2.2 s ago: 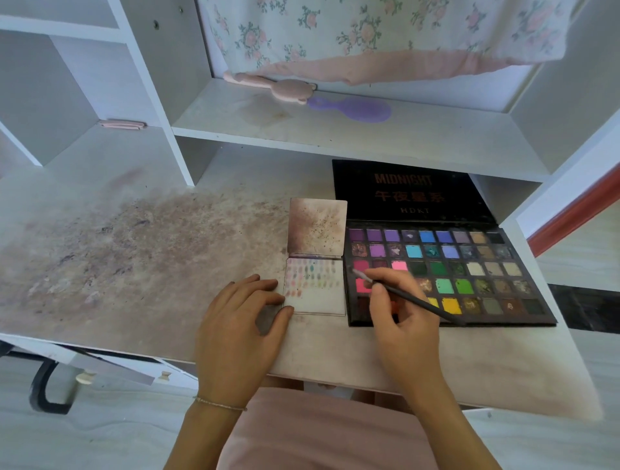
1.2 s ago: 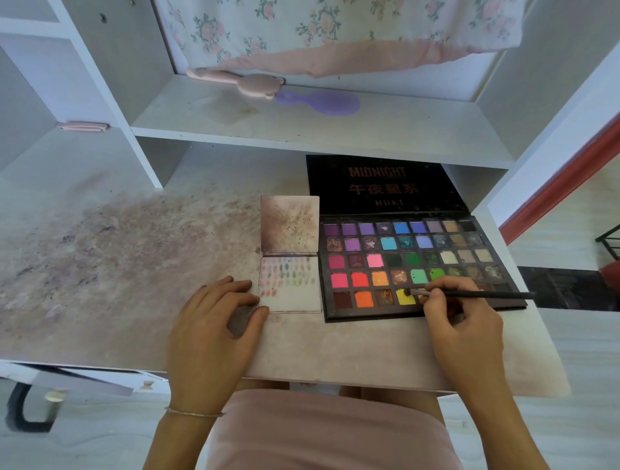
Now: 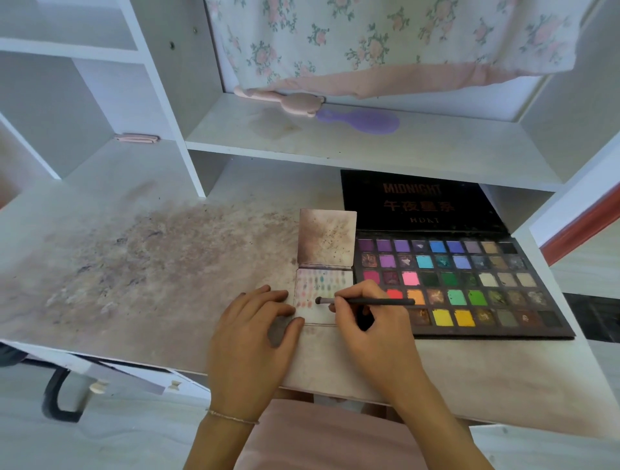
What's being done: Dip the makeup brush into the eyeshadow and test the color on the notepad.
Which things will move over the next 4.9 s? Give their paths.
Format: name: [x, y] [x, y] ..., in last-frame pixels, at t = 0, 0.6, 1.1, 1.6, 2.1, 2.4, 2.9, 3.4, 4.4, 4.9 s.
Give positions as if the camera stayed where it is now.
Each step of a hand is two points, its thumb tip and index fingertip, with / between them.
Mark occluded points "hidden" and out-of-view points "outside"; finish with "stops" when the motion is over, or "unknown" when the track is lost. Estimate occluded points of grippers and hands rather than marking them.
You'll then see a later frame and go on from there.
black makeup brush: [365, 301] [361, 303] [361, 301] [427, 308] [540, 322] [543, 319] [535, 318] [516, 316] [365, 307] [365, 306]
left hand: [300, 324]/[292, 317] [300, 323]/[291, 315] [298, 325]/[291, 316] [302, 323]/[290, 307] [306, 319]/[290, 293] stops
right hand: [333, 300]/[334, 304] [330, 302]/[330, 305] [332, 300]/[330, 302] [387, 294]/[378, 287] [488, 306]/[487, 302] [495, 305]/[494, 311] [488, 308]/[486, 313] [474, 309]/[468, 310] [334, 304]/[332, 304] [335, 302]/[334, 304]

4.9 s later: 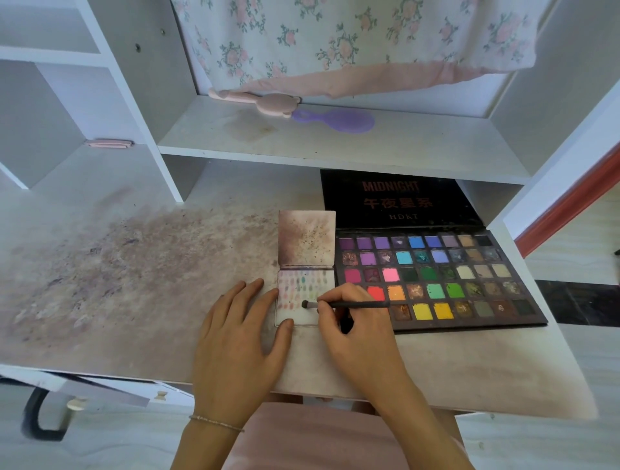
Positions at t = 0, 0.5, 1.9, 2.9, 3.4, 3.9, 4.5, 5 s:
black makeup brush: [346, 304] [397, 302] [527, 311] [357, 298] [352, 301] [351, 299] [387, 297] [500, 320]
left hand: [288, 321]/[273, 293] [307, 328]/[276, 294] [311, 321]/[276, 281] stops
right hand: [316, 303]/[315, 305] [359, 294]/[355, 291] [483, 302]/[482, 307] [325, 297]/[328, 301] [322, 301]/[322, 303] [321, 301]/[322, 302] [350, 288]/[346, 287] [451, 301]/[449, 297]

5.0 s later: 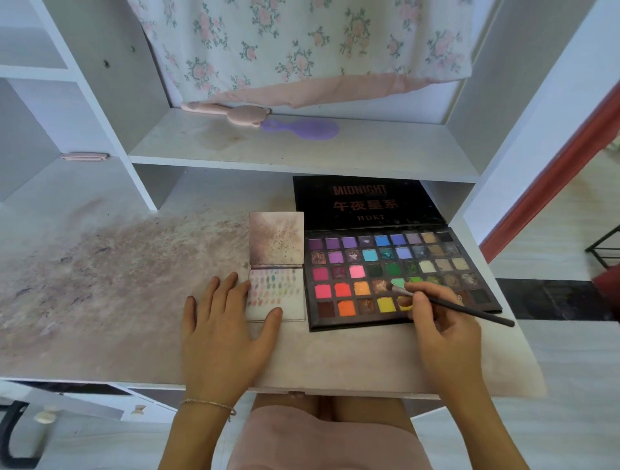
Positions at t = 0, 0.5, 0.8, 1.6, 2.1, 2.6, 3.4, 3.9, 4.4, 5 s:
black makeup brush: [450, 305] [513, 300] [508, 300] [420, 296] [328, 292] [325, 294] [327, 292] [403, 296] [535, 302] [520, 299]
right hand: [410, 292]/[404, 287] [473, 292]/[470, 290] [469, 293]/[466, 295] [378, 294]/[373, 290] [302, 291]/[298, 290] [297, 296]/[296, 297] [299, 294]/[297, 296] [369, 285]/[360, 275] [492, 291]/[489, 285] [477, 293]/[474, 290]

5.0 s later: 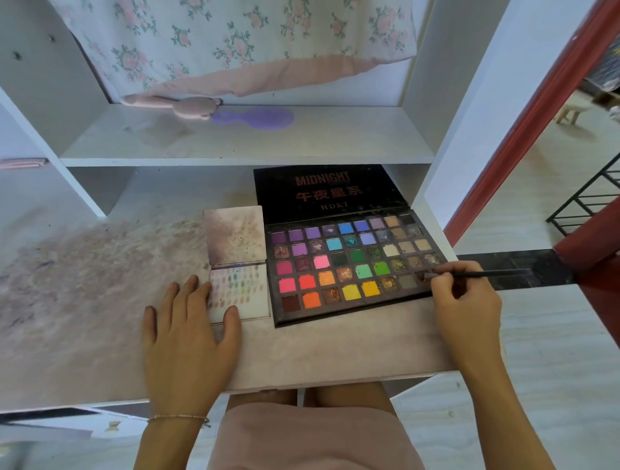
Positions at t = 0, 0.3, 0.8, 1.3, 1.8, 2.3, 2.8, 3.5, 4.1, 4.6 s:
black makeup brush: [477, 274] [468, 277] [329, 284] [289, 287] [289, 289] [293, 288] [389, 282] [485, 280] [489, 283] [378, 286]
right hand: [438, 272]/[434, 269] [427, 273]/[424, 270] [295, 289]/[288, 289] [262, 294]/[259, 293] [263, 296]/[260, 294] [265, 294]/[261, 292] [356, 277]/[349, 274] [457, 271]/[454, 267] [458, 273]/[458, 267] [342, 281]/[336, 280]

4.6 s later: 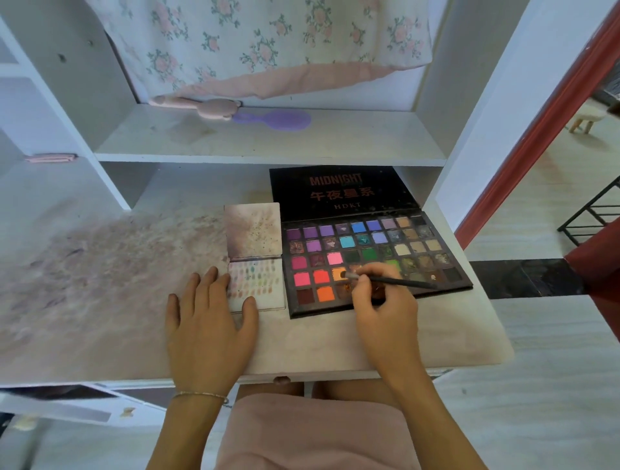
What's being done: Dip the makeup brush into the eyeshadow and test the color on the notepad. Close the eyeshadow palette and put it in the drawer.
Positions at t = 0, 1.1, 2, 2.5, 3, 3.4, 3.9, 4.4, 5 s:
black makeup brush: [389, 280] [311, 283] [351, 264] [331, 244] [312, 233] [228, 223] [218, 225] stops
black eyeshadow palette: [362, 239] [362, 239] [362, 239] [362, 239] [362, 239] [362, 239] [362, 239] [356, 246] [330, 300]
small swatch notepad: [255, 259] [255, 259] [255, 259] [255, 260] [255, 283] [201, 243] [188, 231] [170, 210] [168, 207]
left hand: [249, 301]/[225, 274] [249, 299]/[224, 271] [249, 296]/[226, 266] [227, 206]/[226, 199] [252, 290]/[261, 262] [183, 246]/[199, 225] [170, 235]/[183, 215] [172, 227]/[177, 204] [257, 248]/[250, 225]
right hand: [354, 276]/[350, 274] [283, 287]/[278, 287] [322, 263]/[309, 265] [319, 252]/[301, 258] [302, 241]/[297, 252] [225, 232]/[229, 221] [223, 219]/[226, 200] [295, 238]/[297, 215] [357, 234]/[364, 210]

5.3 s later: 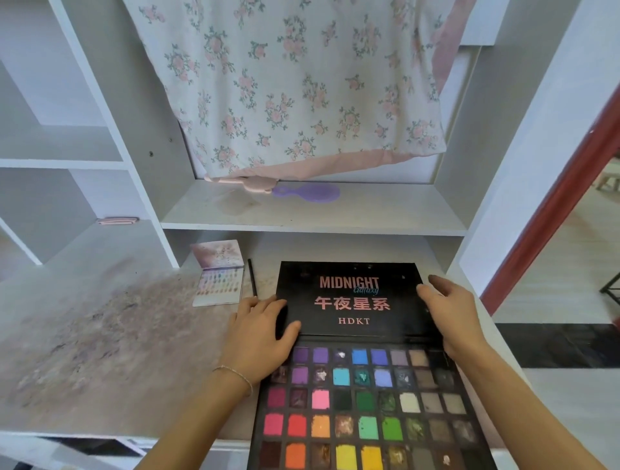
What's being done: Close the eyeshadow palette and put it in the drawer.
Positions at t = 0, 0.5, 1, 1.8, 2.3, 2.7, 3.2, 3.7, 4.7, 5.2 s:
black eyeshadow palette: [360, 363] [355, 379] [349, 321] [347, 330] [349, 327] [349, 327] [349, 327] [349, 327] [349, 327] [359, 377]
white desk drawer with knob: [228, 447] [228, 447] [228, 447] [228, 447] [228, 447] [307, 454] outside outside outside outside
left hand: [298, 312]/[286, 285] [275, 294]/[273, 278] [254, 232]/[254, 224] [260, 372]/[263, 352] [273, 407]/[272, 393] [271, 407]/[273, 396] [267, 403]/[271, 388] [268, 408]/[273, 384] [271, 406]/[275, 387] [258, 401]/[255, 382]
right hand: [417, 283]/[425, 271] [441, 292]/[438, 286] [422, 236]/[421, 231] [421, 366]/[414, 333] [334, 464]/[318, 452] [293, 433]/[301, 453] outside outside [370, 388]/[355, 364] [366, 411]/[360, 368]

